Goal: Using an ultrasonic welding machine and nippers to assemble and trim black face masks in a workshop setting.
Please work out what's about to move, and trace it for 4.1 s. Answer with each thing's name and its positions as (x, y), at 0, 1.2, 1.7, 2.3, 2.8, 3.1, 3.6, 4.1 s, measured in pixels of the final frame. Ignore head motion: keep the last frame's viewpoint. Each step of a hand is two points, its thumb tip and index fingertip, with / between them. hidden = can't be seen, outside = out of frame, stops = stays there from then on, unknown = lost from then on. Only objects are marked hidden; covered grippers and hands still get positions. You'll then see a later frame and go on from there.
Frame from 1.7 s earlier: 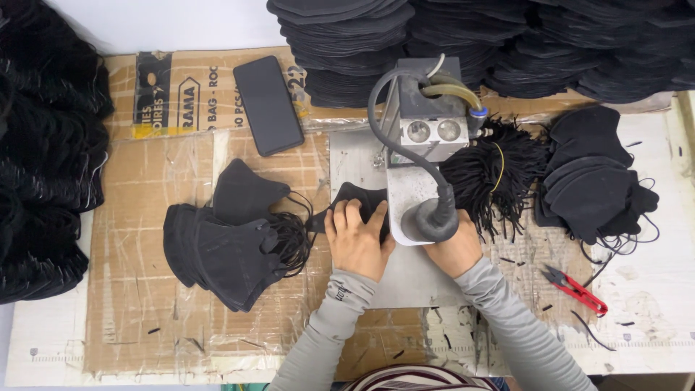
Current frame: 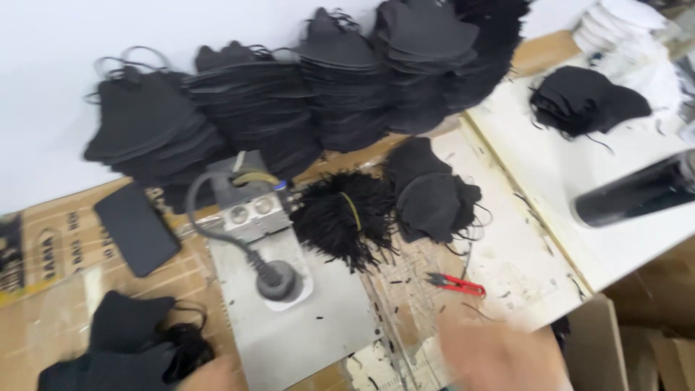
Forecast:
black face mask: (434, 206) (360, 354) (313, 340) (275, 329) (267, 326) (266, 324) (260, 306) (259, 300)
black elastic ear loop: hidden hidden hidden (352, 317) (359, 334) (359, 337) (352, 321) hidden
left hand: (265, 376)/(236, 352) (345, 367)/(335, 348) (331, 366)/(316, 334) (325, 336)/(312, 305) (320, 334)/(305, 303) (318, 331)/(302, 302) (311, 316)/(292, 287) (310, 309)/(290, 281)
right hand: (459, 289)/(457, 271) (379, 352)/(379, 339) (333, 249)/(324, 241) (343, 300)/(338, 293) (334, 292)/(328, 278) (330, 293)/(328, 280) (354, 313)/(342, 309) (345, 295)/(341, 280)

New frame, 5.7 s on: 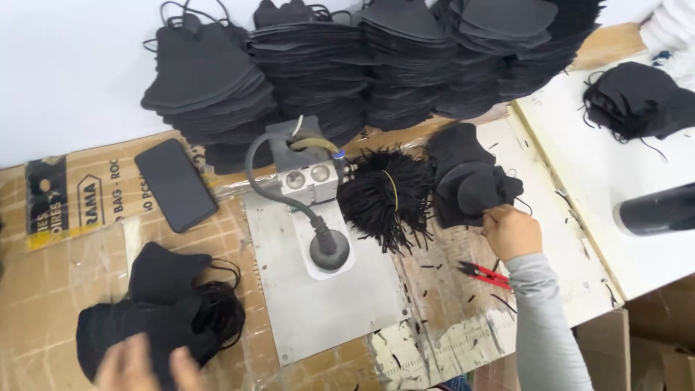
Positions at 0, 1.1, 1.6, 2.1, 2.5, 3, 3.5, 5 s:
black face mask: (484, 193) (343, 304) (307, 293) (299, 292) (298, 289) (298, 288) (290, 271) (244, 308)
black face mask: hidden (477, 216) (477, 216) (477, 216) (477, 216) (477, 216) (477, 216) (499, 212)
black elastic ear loop: hidden hidden (376, 299) (381, 312) (382, 311) (383, 308) hidden hidden
left hand: (185, 344)/(149, 332) (339, 340)/(333, 321) (339, 307)/(333, 275) (341, 306)/(327, 273) (338, 303)/(324, 270) (335, 303)/(323, 271) (332, 285)/(315, 255) (244, 321)/(227, 295)
right hand: (485, 217)/(487, 213) (381, 235)/(379, 228) (372, 278)/(369, 269) (355, 270)/(351, 255) (348, 269)/(347, 259) (355, 267)/(355, 258) (370, 284)/(364, 273) (474, 233)/(495, 220)

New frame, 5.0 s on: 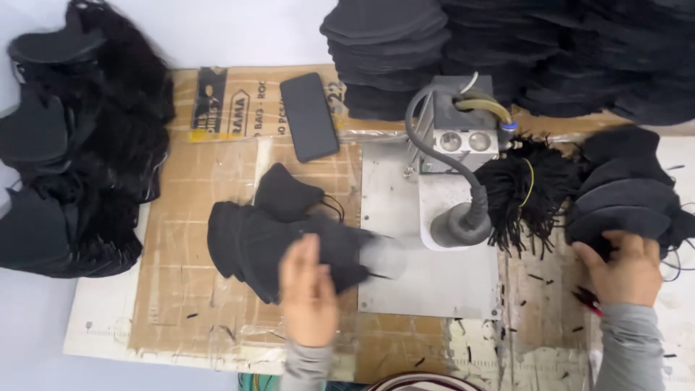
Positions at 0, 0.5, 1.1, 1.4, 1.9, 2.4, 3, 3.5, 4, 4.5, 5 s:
black face mask: (331, 255) (284, 262) stops
black face mask: (619, 230) (611, 219) (416, 268) (405, 272) (389, 260) (383, 254) (376, 233) (374, 230) (374, 227) (372, 227) (386, 285)
left hand: (320, 267)/(311, 239) (324, 287)/(319, 268) (394, 304)/(398, 291) (412, 294)/(399, 267) (412, 284)/(409, 249) (407, 280)/(402, 247) (402, 262)/(391, 226) (402, 258)/(391, 223) (402, 255)/(390, 221) (401, 252)/(387, 218) (364, 291)/(370, 265)
right hand: (573, 246)/(604, 238) (572, 245)/(574, 242) (464, 257)/(464, 249) (476, 203)/(479, 197) (429, 251)/(430, 242) (427, 247)/(424, 234) (441, 269)/(433, 257) (440, 253)/(439, 242) (429, 245)/(434, 229) (430, 245)/(430, 233) (432, 299)/(431, 257)

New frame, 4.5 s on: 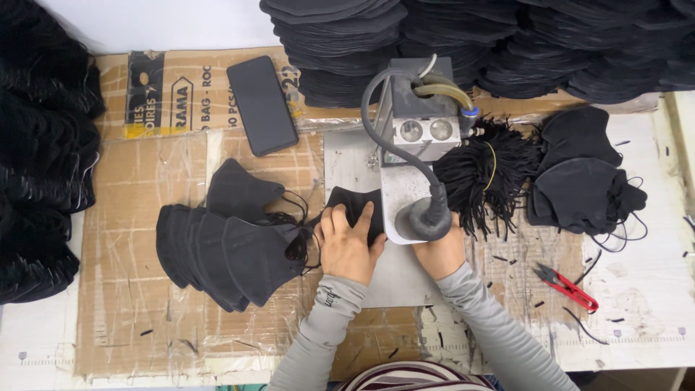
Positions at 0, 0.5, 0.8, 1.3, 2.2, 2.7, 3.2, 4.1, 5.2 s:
black face mask: (354, 214) (371, 270) (295, 258) hidden hidden hidden hidden hidden hidden
small stack of black face masks: (228, 244) (228, 244) (228, 244) (249, 212) (234, 231) (220, 243) (237, 253) (159, 201) outside
black elastic ear loop: hidden (420, 274) (363, 252) hidden hidden hidden hidden hidden hidden
left hand: (384, 238)/(370, 204) (346, 280)/(352, 254) (264, 271)/(259, 245) (252, 229)/(163, 212) (247, 239)/(167, 212) (254, 272)/(167, 227) (275, 264)/(203, 218) (155, 229)/(106, 217) outside
right hand: (413, 230)/(414, 218) (416, 285)/(415, 243) (388, 258)/(381, 237) (270, 148)/(275, 116) (263, 207)/(251, 172) (278, 247)/(248, 178) (269, 266)/(223, 213) (284, 200)/(269, 141) (384, 193)/(381, 187)

